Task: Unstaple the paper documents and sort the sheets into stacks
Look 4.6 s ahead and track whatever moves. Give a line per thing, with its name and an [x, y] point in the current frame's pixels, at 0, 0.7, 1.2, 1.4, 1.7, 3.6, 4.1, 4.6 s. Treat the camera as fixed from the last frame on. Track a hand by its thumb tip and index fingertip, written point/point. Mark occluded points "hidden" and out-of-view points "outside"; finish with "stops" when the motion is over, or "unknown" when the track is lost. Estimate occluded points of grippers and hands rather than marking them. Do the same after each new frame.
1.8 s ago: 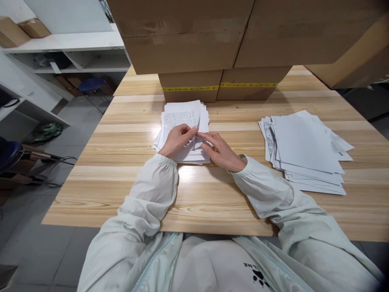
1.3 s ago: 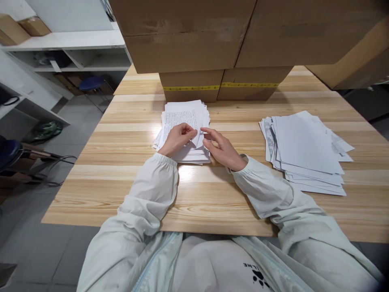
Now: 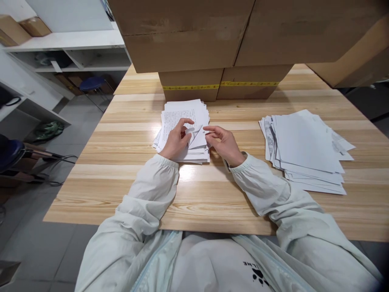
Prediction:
sheet with dense text and a certificate on the back: [181, 124] [180, 124] [180, 124] [180, 124] [180, 124] [193, 158] [192, 180] [182, 168]
blank white sheet: hidden hidden hidden hidden hidden [251, 144] [241, 157] [231, 160]
left hand: [190, 136]/[194, 127] [200, 147]/[196, 138] [201, 142]/[196, 137] [201, 141]/[196, 138] [201, 140]/[197, 138] [177, 142]/[178, 140] [183, 148]/[185, 145] [184, 150]/[184, 150]
right hand: [205, 137]/[203, 130] [203, 137]/[202, 133] [202, 137]/[201, 133] [203, 137]/[202, 133] [203, 137]/[202, 133] [263, 146]/[261, 152] [249, 153]/[247, 162] [250, 153]/[244, 162]

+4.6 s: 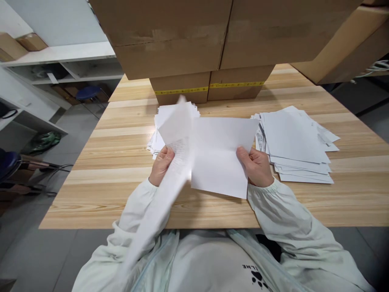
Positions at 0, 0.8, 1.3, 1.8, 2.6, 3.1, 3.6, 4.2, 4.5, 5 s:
sheet with dense text and a certificate on the back: [173, 166] [223, 156] [309, 150] [241, 162] [209, 170] [208, 171] [224, 192] [248, 213] [250, 207] [252, 198]
blank white sheet: [222, 157] [195, 160] [206, 162] [204, 163] [210, 167] [211, 168] [224, 192] [248, 213] [250, 207] [252, 198]
left hand: [174, 148]/[175, 150] [183, 152]/[174, 136] [183, 153]/[171, 135] [184, 153]/[178, 135] [180, 153]/[189, 144] [184, 156]/[195, 151] unknown
right hand: [237, 148]/[234, 158] [244, 144]/[236, 152] [252, 142]/[258, 155] [244, 146]/[242, 159] [224, 155]/[235, 166] [223, 159]/[231, 154] [240, 196]/[233, 189] [257, 194]/[252, 185] [256, 184]/[254, 173] [255, 172]/[254, 164]

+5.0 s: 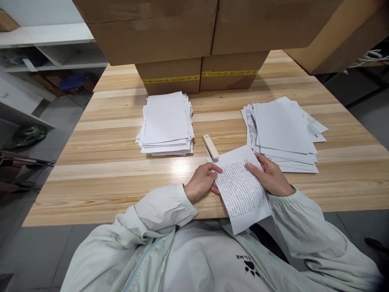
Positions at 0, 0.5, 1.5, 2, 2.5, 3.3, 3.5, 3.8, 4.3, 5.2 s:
sheet with dense text and a certificate on the back: [241, 189] [243, 190] [237, 199] [255, 178] [263, 158] [275, 128] stops
blank white sheet: [241, 189] [243, 190] [237, 199] [255, 179] hidden hidden hidden hidden hidden hidden
cream stapler: [211, 147] [211, 147] [210, 150] [204, 152] stops
left hand: [218, 175]/[221, 173] [217, 175]/[221, 173] [217, 175]/[219, 172] [210, 187]/[219, 195] [178, 141]/[184, 136] [177, 137]/[175, 131] [172, 134]/[173, 126] [165, 133]/[170, 123] [182, 141]/[179, 130] [180, 139]/[178, 130]
right hand: [245, 163]/[244, 156] [229, 131]/[224, 128] [196, 133]/[194, 128] [275, 177]/[274, 159] unknown

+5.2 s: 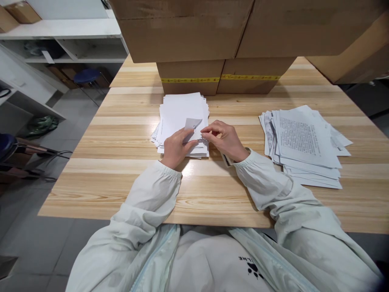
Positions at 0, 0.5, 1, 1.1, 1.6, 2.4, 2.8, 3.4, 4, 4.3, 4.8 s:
white sheet with a blank face: [183, 115] [182, 116] [197, 124] [202, 128] [227, 149] [218, 147] [223, 160] [221, 168] [217, 172] stops
left hand: [196, 140]/[194, 131] [197, 139]/[195, 132] [201, 149]/[206, 148] [211, 158]/[215, 159] [194, 138]/[208, 139] [192, 139]/[194, 139] [205, 149]/[206, 143] unknown
right hand: [203, 134]/[202, 135] [203, 130]/[204, 135] [221, 109]/[206, 123] [217, 122]/[211, 127] [236, 154]/[237, 146] [250, 179]/[240, 134] [240, 158]/[235, 151] [228, 165]/[233, 140] [211, 182]/[222, 148] [209, 185]/[222, 148] [222, 179]/[222, 148]

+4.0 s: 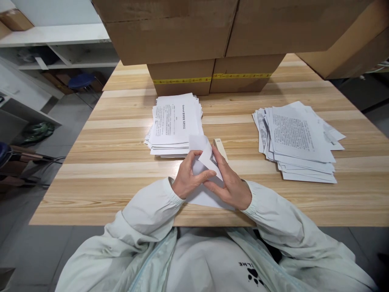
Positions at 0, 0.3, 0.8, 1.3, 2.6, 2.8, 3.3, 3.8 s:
white sheet with a blank face: [208, 172] [208, 172] [208, 173] [208, 174] [270, 128] [281, 120] [243, 138] [212, 152]
sheet printed with text paragraphs: [210, 199] [209, 199] [209, 195] [209, 196] [210, 152] [208, 151] [208, 154] [200, 154]
left hand: [217, 171]/[205, 156] [217, 172]/[205, 154] [215, 170]/[204, 153] [213, 166]/[205, 152] [191, 148]/[192, 139] [189, 147]/[190, 140] [189, 147]/[191, 142] [189, 147]/[193, 148]
right hand: [205, 182]/[214, 147] [203, 186]/[214, 147] [215, 178]/[214, 147] [216, 177]/[215, 145] unknown

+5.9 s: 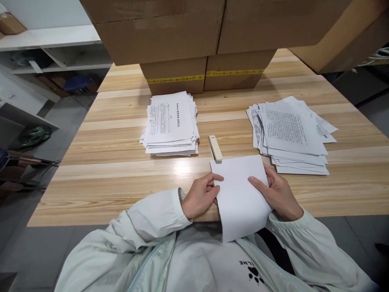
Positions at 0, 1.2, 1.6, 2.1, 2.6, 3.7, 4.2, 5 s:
white sheet with a blank face: [241, 195] [238, 199] [237, 201] [267, 208] [320, 101] [278, 132] stops
left hand: [221, 188]/[224, 179] [218, 186]/[226, 180] [218, 186]/[226, 180] [226, 202]/[241, 202] [178, 145]/[184, 140] [181, 139]/[179, 129] stops
right hand: [249, 177]/[251, 160] [201, 139]/[200, 140] [204, 134]/[202, 131] [276, 209]/[276, 203] [320, 117]/[321, 125] [194, 128]/[194, 130] [193, 126]/[193, 126] [189, 125]/[186, 125]

